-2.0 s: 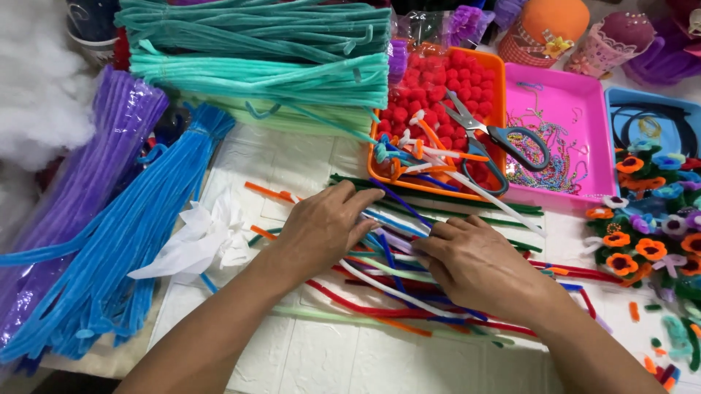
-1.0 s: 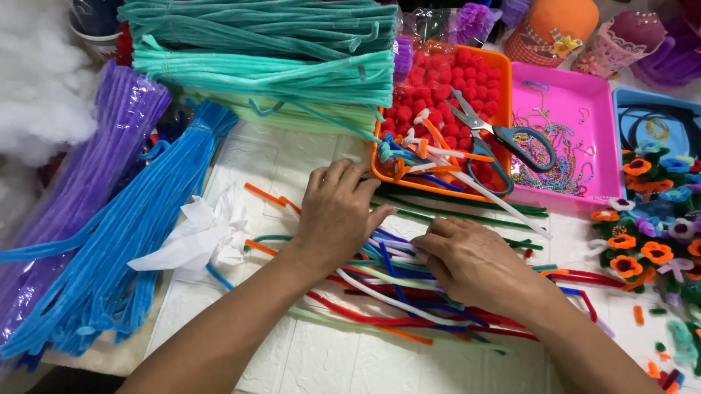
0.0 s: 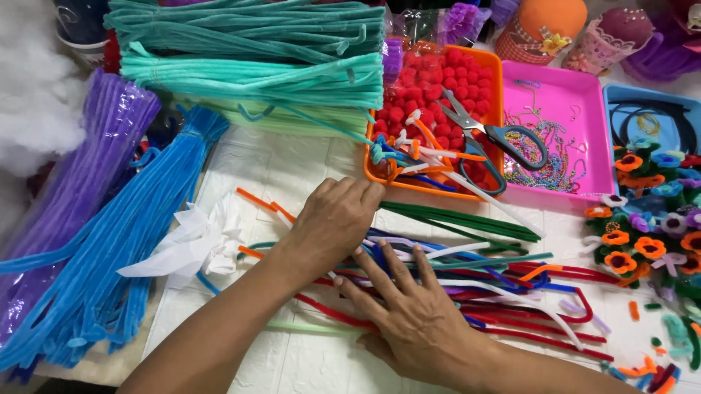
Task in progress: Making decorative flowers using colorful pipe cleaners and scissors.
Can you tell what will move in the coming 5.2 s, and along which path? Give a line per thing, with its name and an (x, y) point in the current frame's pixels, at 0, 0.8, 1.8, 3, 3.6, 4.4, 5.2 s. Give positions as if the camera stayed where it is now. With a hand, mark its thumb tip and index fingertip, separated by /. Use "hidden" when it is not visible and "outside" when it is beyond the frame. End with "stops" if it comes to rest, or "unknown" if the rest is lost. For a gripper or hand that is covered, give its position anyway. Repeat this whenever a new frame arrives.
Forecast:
dark green pipe cleaner: hidden hidden hidden (455, 191) (498, 174) (496, 163) (488, 147)
bunch of dark green pipe cleaners: (449, 219) (443, 218) (434, 214) (455, 231) stops
pile of mixed-color pipe cleaners: (433, 274) (438, 259) (425, 255) stops
bunch of white and orange pipe cleaner flowers: (423, 152) (423, 152) (423, 152) (423, 152) (423, 152) (423, 152) (434, 131)
left hand: (363, 203)/(371, 206) (359, 209)/(377, 194) (388, 205)/(387, 204) (390, 195)/(380, 175) (420, 162)/(419, 156) (394, 163)/(396, 157) (403, 154)/(399, 149)
right hand: (362, 342)/(341, 282) (378, 289)/(363, 250) (452, 235)/(445, 205) (496, 197)/(489, 196) (469, 161)/(463, 170) (438, 161)/(437, 143) (454, 149)/(457, 137)

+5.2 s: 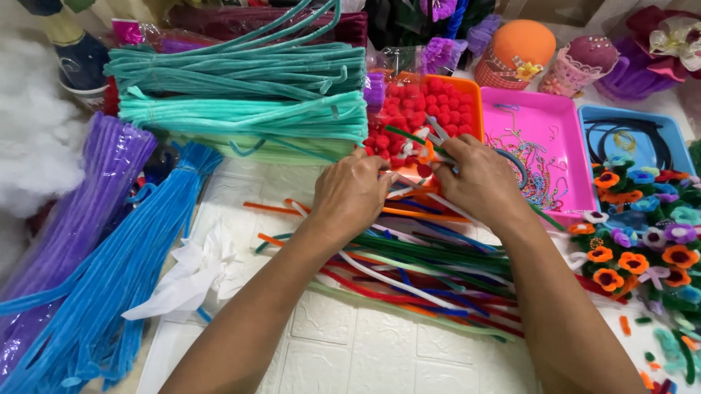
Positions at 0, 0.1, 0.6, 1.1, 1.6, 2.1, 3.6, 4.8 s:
dark green pipe cleaner: (471, 170) (466, 168) (469, 174) (458, 168) (459, 169) (471, 186) (466, 189) (437, 173)
bunch of white and orange pipe cleaner flowers: (416, 159) (418, 159) (428, 161) (421, 157) (422, 159) (420, 159) (396, 247) (396, 247)
left hand: (390, 179)/(386, 174) (400, 176)/(393, 166) (427, 164)/(427, 154) (412, 169)/(413, 170) (427, 166)/(426, 162) (431, 163)/(429, 162) (421, 203)/(415, 192) (422, 161)/(433, 152)
right hand: (439, 172)/(441, 160) (441, 173)/(443, 161) (443, 183)/(451, 186) (431, 176)/(441, 168) (436, 177)/(440, 176) (435, 179)/(441, 182) (486, 184)/(488, 191) (439, 187)/(447, 199)

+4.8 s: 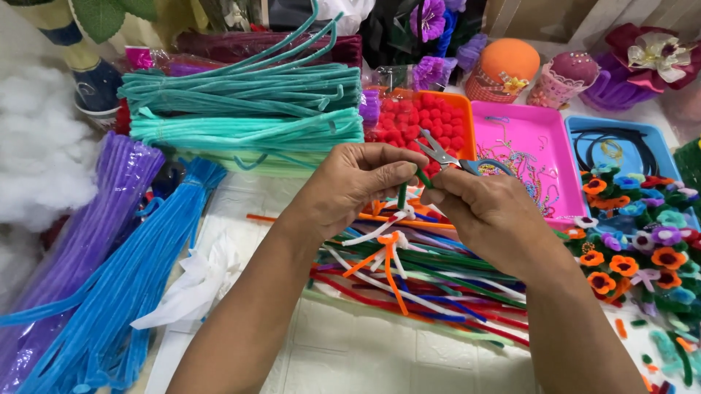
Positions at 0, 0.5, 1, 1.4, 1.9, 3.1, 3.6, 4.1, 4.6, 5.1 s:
dark green pipe cleaner: (427, 182) (421, 188) (422, 188) (423, 188) (428, 189) (452, 186) (443, 182) (497, 161) (436, 220) (422, 206)
left hand: (412, 170)/(423, 162) (414, 170)/(426, 161) (416, 179)/(417, 174) (413, 180)/(410, 186) (416, 174)/(415, 181) (440, 190)/(450, 180) (387, 138)/(378, 148) (376, 140)/(370, 143) (397, 149)/(397, 142) (391, 147)/(390, 139)
right hand: (430, 194)/(438, 207) (429, 196)/(434, 205) (425, 196)/(430, 203) (431, 194)/(428, 194) (427, 185)/(430, 173) (464, 191)/(458, 201) (454, 185)/(440, 155) (533, 183)/(487, 161) (459, 194)/(452, 225) (431, 206)/(445, 241)

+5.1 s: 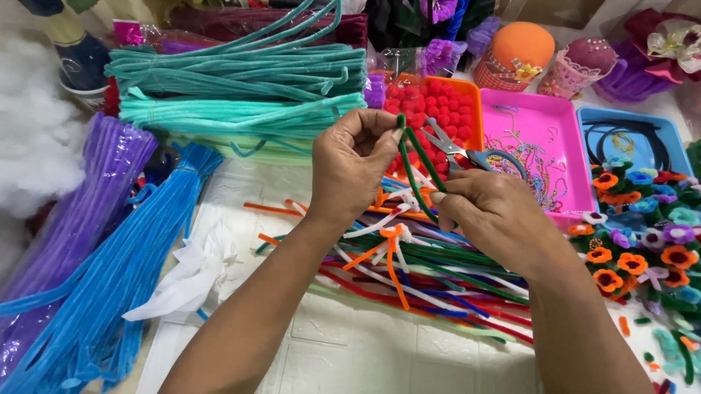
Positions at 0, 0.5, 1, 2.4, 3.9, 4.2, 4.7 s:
dark green pipe cleaner: (429, 197) (430, 198) (439, 205) (430, 203) (430, 196) (431, 200) (435, 224)
left hand: (399, 133)/(397, 126) (399, 137)/(403, 129) (436, 172)/(435, 163) (416, 153)/(418, 147) (424, 162)/(424, 160) (425, 165)/(428, 157) (438, 180)/(439, 174)
right hand: (438, 196)/(452, 233) (439, 192)/(453, 221) (450, 167)/(446, 165) (460, 162)/(455, 175) (443, 168)/(458, 141) (438, 175)/(448, 187) (459, 157)/(440, 166)

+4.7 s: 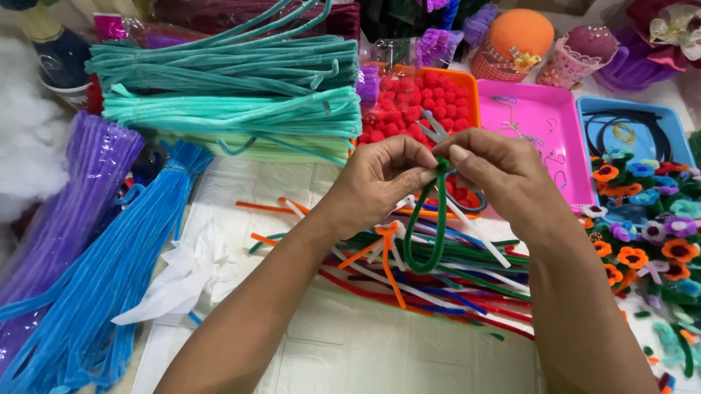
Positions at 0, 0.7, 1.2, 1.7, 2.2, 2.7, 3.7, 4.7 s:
dark green pipe cleaner: (429, 219) (444, 194) (482, 161) (500, 147) (508, 142) (446, 179) (452, 180) (447, 168)
left hand: (432, 173)/(433, 167) (438, 186)/(439, 182) (436, 190)/(440, 188) (425, 188)/(429, 187) (421, 184)/(421, 185) (428, 181)/(432, 176) (439, 190)/(429, 195) (424, 167)/(430, 168)
right hand: (454, 150)/(434, 160) (492, 118)/(489, 138) (559, 91)/(558, 112) (602, 84)/(598, 100) (624, 87)/(624, 97) (460, 173)/(460, 172) (482, 172)/(478, 185) (472, 165)/(469, 175)

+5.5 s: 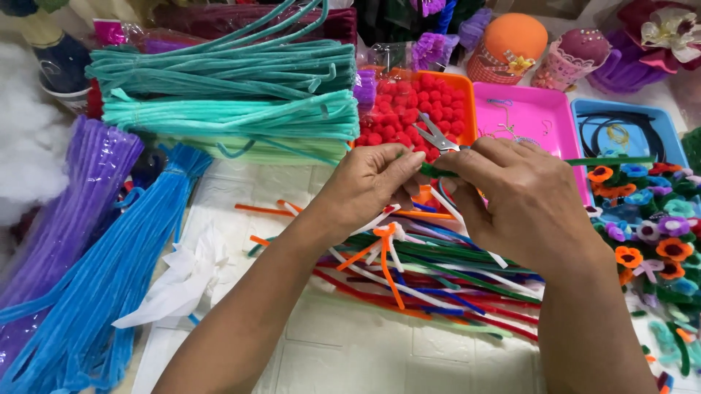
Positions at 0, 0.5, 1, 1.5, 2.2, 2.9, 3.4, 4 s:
dark green pipe cleaner: (444, 171) (444, 173) (442, 170) (444, 165) (452, 174) (458, 180) (459, 188) (452, 189)
left hand: (423, 156)/(425, 185) (432, 166)/(428, 174) (432, 165)/(429, 165) (430, 165)/(428, 167) (439, 176)/(440, 171) (435, 179)/(442, 174) (440, 200)/(447, 190) (438, 194)/(436, 196)
right hand: (453, 175)/(442, 168) (466, 174)/(458, 178) (455, 175)/(448, 185) (458, 165)/(455, 176) (469, 174)/(457, 181) (481, 175)/(464, 180) (475, 181)/(475, 193) (467, 184)/(459, 191)

